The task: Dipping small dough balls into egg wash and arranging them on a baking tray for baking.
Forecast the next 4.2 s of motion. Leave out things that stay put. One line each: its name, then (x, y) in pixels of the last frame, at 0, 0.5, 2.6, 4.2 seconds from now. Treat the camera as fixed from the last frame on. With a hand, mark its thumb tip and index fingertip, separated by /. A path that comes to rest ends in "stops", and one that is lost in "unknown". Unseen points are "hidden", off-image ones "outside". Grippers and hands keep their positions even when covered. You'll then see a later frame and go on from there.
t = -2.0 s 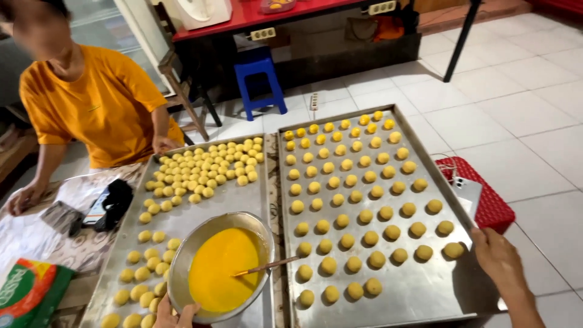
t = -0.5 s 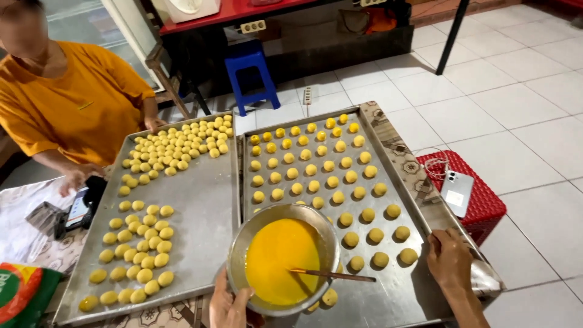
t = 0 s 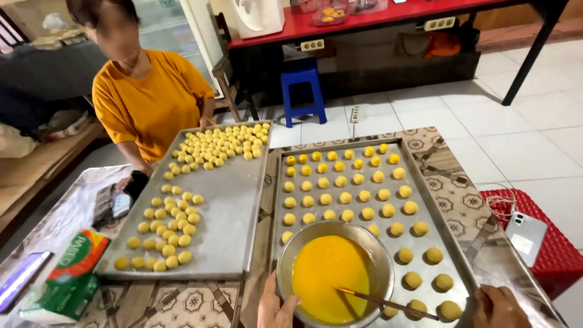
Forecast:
metal baking tray with rows of dough balls: (360, 223) (332, 247) (333, 234) (302, 243)
metal bowl of egg wash: (335, 275) (396, 260) (512, 274) (495, 286)
thin brown pastry brush: (386, 303) (450, 299) (548, 296) (534, 308)
small yellow dough ball: (290, 186) (277, 190) (277, 190) (250, 200)
left hand: (297, 296)/(284, 266) (351, 271)/(343, 242) (255, 238)/(254, 247) (249, 204)/(250, 200)
right hand: (478, 295)/(480, 287) (454, 312)/(449, 303) (562, 317)/(557, 307) (575, 313)/(571, 297)

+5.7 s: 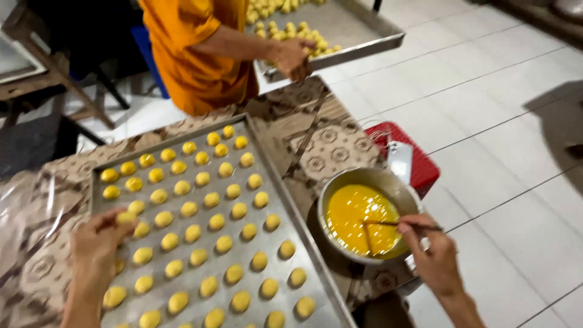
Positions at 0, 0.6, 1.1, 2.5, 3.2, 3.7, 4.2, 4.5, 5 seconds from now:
thin brown pastry brush: (404, 225) (422, 223) (413, 203) (433, 232) (432, 231) (433, 231) (431, 230) (429, 229) (436, 227)
small yellow dough ball: (127, 220) (397, 185) (331, 186) (360, 232) (361, 227) (361, 228) (363, 230) (362, 230) (356, 227)
left hand: (135, 222)/(126, 210) (409, 202)/(408, 172) (339, 194)/(337, 174) (359, 236)/(356, 219) (362, 232)/(355, 217) (361, 232)/(355, 216) (364, 233)/(357, 219) (360, 235)/(355, 221) (356, 229)/(351, 214)
right hand: (400, 230)/(399, 223) (419, 231)/(417, 221) (415, 204)/(413, 203) (449, 238)/(440, 230) (447, 236)/(438, 229) (448, 235)/(440, 228) (445, 235)/(437, 229) (442, 234)/(434, 228) (448, 231)/(442, 225)

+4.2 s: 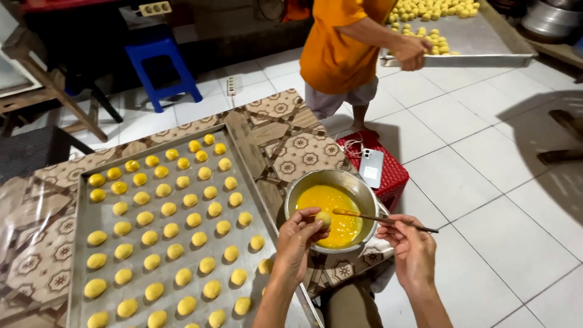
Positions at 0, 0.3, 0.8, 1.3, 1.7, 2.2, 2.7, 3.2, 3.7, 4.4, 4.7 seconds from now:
thin brown pastry brush: (385, 220) (383, 220) (388, 217) (389, 219) (384, 220) (385, 220) (387, 223) (383, 223) (390, 221) (394, 226) (392, 234)
right hand: (397, 225)/(390, 220) (395, 224)/(388, 218) (397, 220)/(392, 215) (400, 225)/(395, 217) (396, 225)/(390, 219) (398, 224)/(391, 218) (399, 227)/(392, 221) (397, 227)/(392, 221) (402, 226)/(394, 221) (402, 234)/(397, 225) (401, 238)/(395, 230)

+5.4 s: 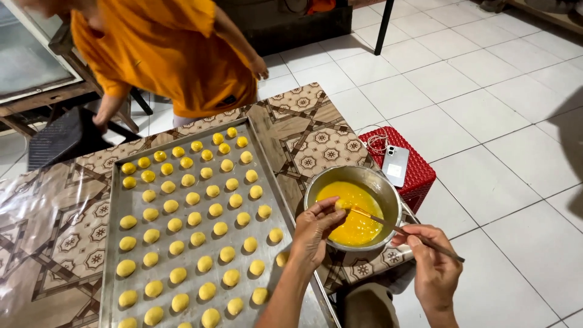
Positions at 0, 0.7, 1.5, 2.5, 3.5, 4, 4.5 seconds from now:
thin brown pastry brush: (406, 233) (410, 233) (419, 234) (415, 235) (418, 236) (421, 232) (415, 227)
small yellow dough ball: (343, 206) (344, 206) (344, 207) (344, 208) (345, 207) (334, 206) (252, 202)
left hand: (343, 215)/(336, 198) (343, 214)/(338, 200) (344, 214)/(337, 199) (345, 215)/(339, 199) (344, 214)/(339, 198) (336, 211)/(331, 195) (257, 209)/(230, 191)
right hand: (413, 239)/(405, 231) (417, 237)/(410, 229) (427, 240)/(420, 232) (421, 241)/(415, 233) (424, 240)/(417, 233) (425, 232)/(422, 226) (423, 231)/(422, 225)

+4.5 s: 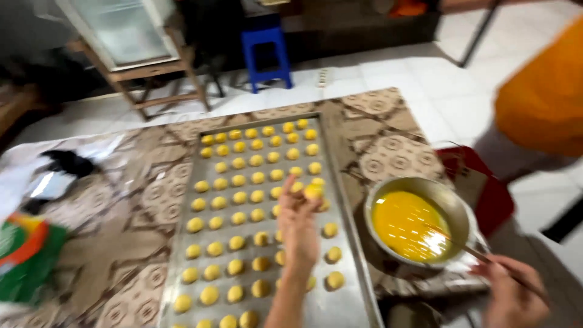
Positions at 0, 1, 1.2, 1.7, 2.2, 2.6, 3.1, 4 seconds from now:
thin brown pastry brush: (483, 258) (492, 252) (495, 257) (504, 260) (500, 261) (494, 260) (488, 266) (482, 271)
small yellow dough ball: (314, 191) (410, 218) (412, 216) (419, 217) (424, 214) (422, 213) (421, 209) (424, 205)
left hand: (319, 199)/(295, 177) (412, 225)/(404, 206) (414, 224)/(407, 206) (423, 227)/(415, 208) (420, 219)/(416, 205) (409, 210)/(415, 203) (405, 207)/(413, 202) (399, 201)/(416, 198)
right hand: (493, 265)/(492, 258) (502, 257)/(497, 252) (510, 262)/(506, 259) (514, 264)/(510, 260) (514, 266)/(510, 261) (499, 265)/(497, 259) (493, 275)/(494, 266) (484, 279)/(484, 268)

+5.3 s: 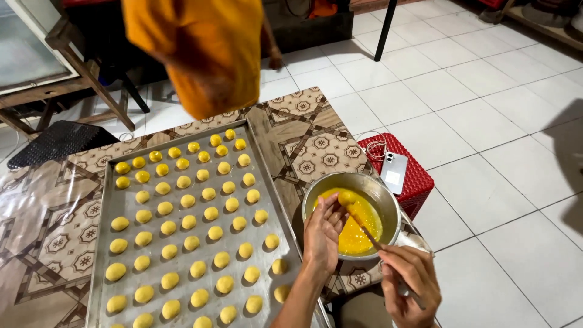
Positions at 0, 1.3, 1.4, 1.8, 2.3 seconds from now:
thin brown pastry brush: (384, 253) (405, 247) (417, 244) (409, 242) (409, 236)
small yellow dough ball: (346, 198) (342, 202) (342, 204) (338, 207) (340, 217)
left hand: (320, 199)/(339, 193) (326, 202)/(336, 195) (332, 207)/(335, 196) (335, 212)/(335, 198) (337, 221)/(338, 199)
right hand: (386, 264)/(381, 254) (414, 256)/(409, 246) (422, 253)/(419, 243) (415, 252)/(411, 241) (420, 246)/(414, 236)

